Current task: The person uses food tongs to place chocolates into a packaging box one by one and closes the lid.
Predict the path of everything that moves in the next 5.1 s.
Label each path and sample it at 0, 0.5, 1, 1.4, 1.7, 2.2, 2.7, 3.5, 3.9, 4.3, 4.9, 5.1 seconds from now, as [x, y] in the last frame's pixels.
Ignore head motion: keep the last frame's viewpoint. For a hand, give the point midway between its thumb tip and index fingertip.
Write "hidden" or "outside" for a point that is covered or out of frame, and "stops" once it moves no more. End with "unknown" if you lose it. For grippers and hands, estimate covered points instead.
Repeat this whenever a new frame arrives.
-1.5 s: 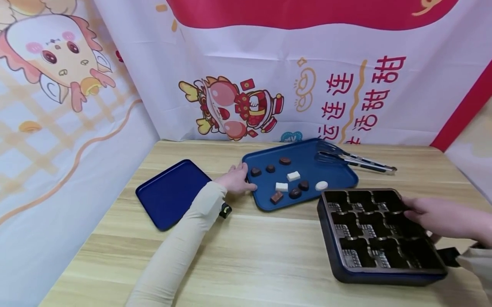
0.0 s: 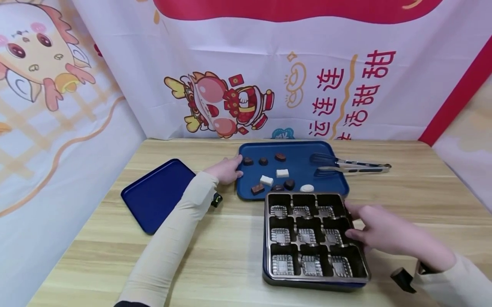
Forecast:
nine-compartment chocolate box: [314, 238] [295, 245] [287, 247] stops
right hand: [336, 216] [322, 222] [312, 220] [311, 219] [312, 220] [312, 228] [341, 187] [354, 168] [351, 168] [349, 171] [354, 173] [353, 168]

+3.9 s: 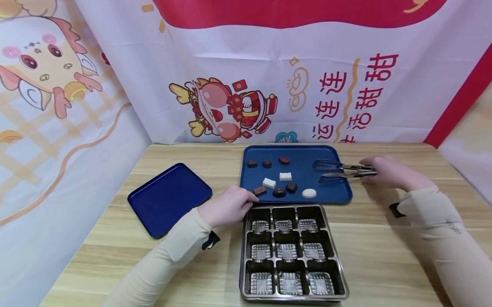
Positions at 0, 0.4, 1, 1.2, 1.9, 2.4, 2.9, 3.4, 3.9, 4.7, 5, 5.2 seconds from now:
metal food tongs: [353, 171] [352, 171] [353, 171] [353, 166] [343, 166] [343, 181] [340, 180] [339, 178] [342, 172] [339, 166] [331, 173] [319, 183]
oval white chocolate: [309, 194] [309, 194] [309, 194] [309, 194] [309, 194] [309, 194] [308, 190] [308, 185] [310, 177] [305, 168] [294, 175] [282, 188]
right hand: [356, 171] [354, 174] [359, 175] [357, 171] [346, 173] [341, 185] [338, 186] [341, 184] [346, 179] [343, 172] [337, 178] [328, 185]

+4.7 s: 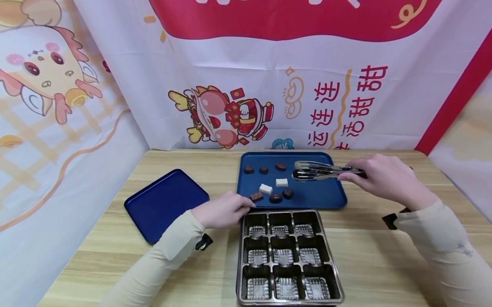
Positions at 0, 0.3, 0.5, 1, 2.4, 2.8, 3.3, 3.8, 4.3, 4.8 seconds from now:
metal food tongs: [334, 171] [327, 178] [316, 187] [303, 204] [286, 211] [294, 198] [318, 171] [315, 173] [311, 174] [311, 177]
oval white chocolate: [301, 173] [291, 180] [279, 193] [267, 213] [257, 229] stops
right hand: [338, 177] [332, 183] [324, 190] [307, 205] [291, 214] [300, 202] [322, 177] [315, 176] [311, 178] [312, 183]

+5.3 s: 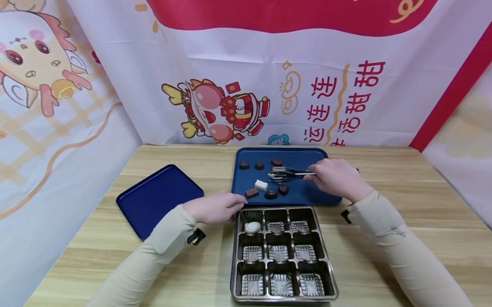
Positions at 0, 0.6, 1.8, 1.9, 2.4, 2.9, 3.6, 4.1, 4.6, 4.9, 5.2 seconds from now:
metal food tongs: [304, 173] [303, 175] [316, 163] [318, 162] [320, 170] [321, 187] [310, 209] stops
rectangular white chocolate: [275, 177] [274, 176] [283, 164] [284, 163] [282, 172] [281, 191] [274, 218] [274, 221] [274, 221] [274, 226] [275, 228]
right hand: [306, 180] [305, 180] [323, 172] [325, 171] [331, 180] [327, 191] [318, 215] [317, 217] [315, 217] stops

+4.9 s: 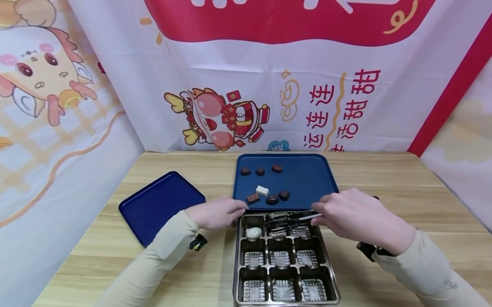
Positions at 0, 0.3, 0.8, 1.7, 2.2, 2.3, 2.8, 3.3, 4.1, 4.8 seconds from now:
metal food tongs: [307, 216] [309, 214] [317, 184] [294, 179] [289, 185] [289, 185] [289, 187] [287, 187] [300, 181] [323, 178]
rectangular white chocolate: [262, 191] [262, 191] [262, 191] [262, 191] [262, 191] [262, 191] [263, 191] [261, 191] [272, 183] [292, 178]
right hand: [315, 220] [316, 217] [319, 187] [298, 186] [292, 188] [291, 189] [290, 191] [291, 191] [303, 185] [327, 182]

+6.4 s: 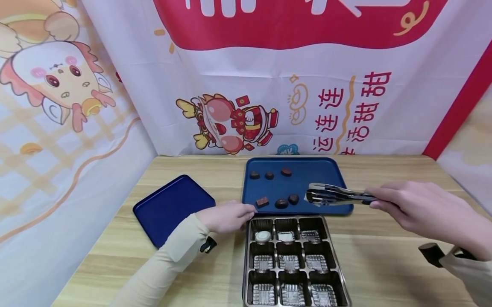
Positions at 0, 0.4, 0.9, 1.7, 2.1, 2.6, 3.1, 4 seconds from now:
metal food tongs: [354, 197] [353, 213] [353, 219] [350, 224] [350, 225] [350, 217] [347, 194] [334, 191]
rectangular white chocolate: [313, 197] [310, 216] [309, 222] [310, 226] [310, 227] [309, 234] stops
right hand: [368, 207] [364, 217] [361, 226] [356, 229] [357, 231] [355, 225] [349, 197] [332, 193]

